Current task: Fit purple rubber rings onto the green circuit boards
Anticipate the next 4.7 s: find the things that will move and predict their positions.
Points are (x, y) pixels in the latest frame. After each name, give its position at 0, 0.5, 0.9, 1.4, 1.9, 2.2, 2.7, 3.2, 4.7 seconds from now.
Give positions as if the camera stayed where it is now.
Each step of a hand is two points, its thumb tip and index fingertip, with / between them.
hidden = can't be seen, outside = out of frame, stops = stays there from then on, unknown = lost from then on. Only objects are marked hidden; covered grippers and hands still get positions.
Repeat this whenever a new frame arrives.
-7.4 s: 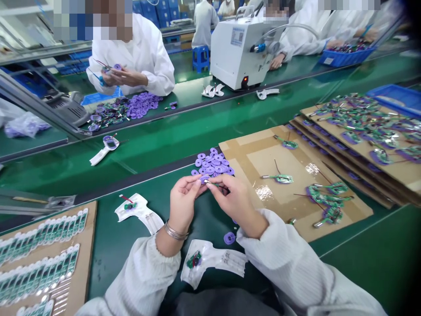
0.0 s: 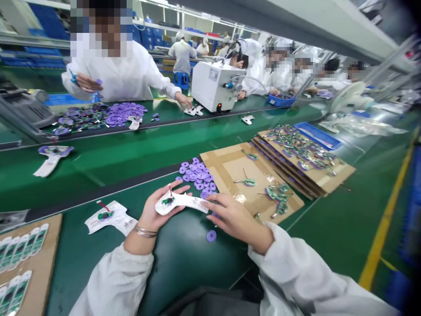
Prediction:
white plastic housing shell: (180, 202) (181, 217) stops
green circuit board with wires: (252, 182) (252, 182) (255, 183) (219, 182) (212, 184) (212, 184) (206, 186) (204, 190) (202, 193)
purple rubber ring: (211, 235) (211, 235) (209, 229) (207, 222) (205, 215) (207, 216) (190, 191) (185, 193) (191, 197)
left hand: (168, 186)/(180, 181) (174, 201)/(176, 191) (216, 236)/(219, 229) (209, 228)/(209, 223) (203, 222)/(208, 222) (207, 218)/(209, 213) (190, 192)/(190, 181) (190, 193)/(187, 184) (194, 201)/(192, 189)
right hand: (212, 213)/(205, 202) (267, 198)/(272, 183) (253, 186)/(245, 180) (209, 176)/(208, 173) (207, 181)/(207, 176) (206, 182)/(208, 177) (202, 192)/(196, 188) (198, 196)/(193, 194) (197, 194)/(192, 196)

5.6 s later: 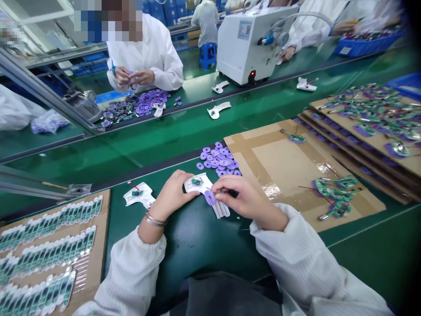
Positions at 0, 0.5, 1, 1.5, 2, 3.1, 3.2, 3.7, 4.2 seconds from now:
white plastic housing shell: (205, 188) (211, 185) (211, 185) (206, 181) (207, 176) (163, 103) stops
white plastic housing shell: (219, 109) (219, 109) (219, 109) (219, 109) (219, 109) (219, 109) (219, 109) (184, 158) (203, 205)
green circuit board with wires: (225, 192) (211, 187) (211, 188) (204, 192) (202, 182) (147, 102) (147, 102) hidden hidden
purple rubber ring: (210, 197) (201, 190) (201, 187) (181, 178) (178, 174) hidden hidden hidden hidden
left hand: (199, 192)/(198, 179) (210, 196)/(210, 177) (204, 191)/(210, 175) (193, 177)/(191, 170) (183, 171)/(185, 168) (189, 171)/(193, 178) (188, 169)/(195, 176) (167, 166)/(180, 162) (193, 184)/(193, 184)
right hand: (214, 193)/(213, 195) (210, 190)/(204, 190) (212, 189)/(205, 189) (222, 179)/(222, 166) (213, 183)/(209, 174) unknown

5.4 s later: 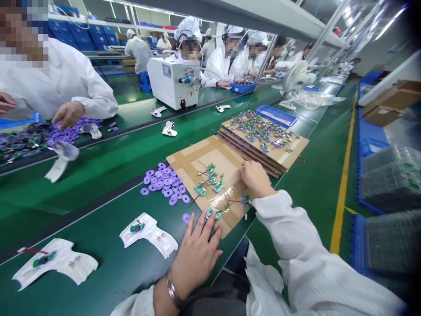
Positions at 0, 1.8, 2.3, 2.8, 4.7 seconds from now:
taped cardboard sheet: (212, 180) (171, 130) hidden hidden hidden
left hand: (222, 250)/(224, 227) (24, 293)/(31, 219) unknown

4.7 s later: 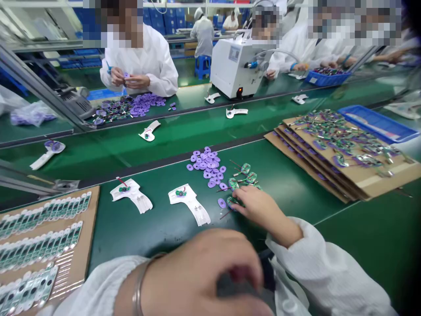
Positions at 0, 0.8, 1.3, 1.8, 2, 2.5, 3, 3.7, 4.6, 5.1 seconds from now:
white plastic housing shell: (189, 200) (189, 200) (189, 200) (189, 200) (189, 200) (189, 200) (189, 200) (189, 200) (189, 200) (164, 180)
white plastic housing shell: (150, 131) (141, 127) (142, 126) (176, 225) (174, 226) (176, 218) (158, 206) stops
green circuit board with wires: (232, 201) (211, 169) (230, 169) (235, 185) hidden hidden hidden (199, 173) (200, 173) (205, 180)
purple rubber ring: (222, 203) (222, 203) (222, 203) (222, 203) (222, 203) (219, 204) (196, 193) (185, 166) (189, 171) (193, 167)
left hand: outside/(263, 307) (147, 135)/(136, 130) (135, 132)/(133, 126) (162, 220)/(167, 216) (163, 219)/(172, 212) (200, 225)/(206, 206) (190, 184)/(199, 190) (184, 166)/(187, 159) (194, 176)/(192, 166) (148, 183)/(148, 173)
right hand: (236, 203)/(235, 201) (218, 165)/(220, 163) (233, 159)/(231, 159) (235, 178)/(222, 169) (224, 195)/(222, 191) (219, 208)/(220, 202) (194, 198)/(196, 191) (190, 172)/(188, 171) (192, 173)/(190, 171) (195, 171)/(196, 167)

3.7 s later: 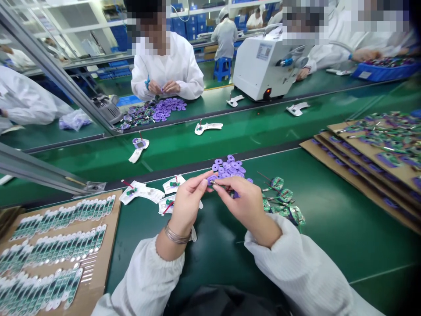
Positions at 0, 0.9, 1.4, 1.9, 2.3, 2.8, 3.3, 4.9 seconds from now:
white plastic housing shell: (176, 184) (176, 184) (183, 188) (203, 185) (219, 185) (220, 185) (222, 188) (211, 150)
green circuit board with wires: (227, 190) (227, 189) (235, 199) (233, 200) (223, 191) (223, 190) (242, 189) (212, 145)
purple rubber ring: (211, 180) (215, 185) (221, 182) (211, 199) (211, 192) (211, 189) (200, 181) (183, 151)
left hand: (209, 180)/(213, 172) (221, 192)/(219, 180) (169, 191)/(168, 180) (193, 186)/(191, 173) (212, 198)/(216, 176) (216, 194)/(217, 177) (207, 183)/(209, 173) (163, 176)/(162, 167)
right hand: (217, 187)/(214, 185) (218, 188)/(216, 185) (223, 187)/(223, 182) (216, 196)/(213, 197) (219, 191)/(214, 192) (221, 192)/(214, 192) (228, 186)/(231, 173) (227, 162)/(228, 169)

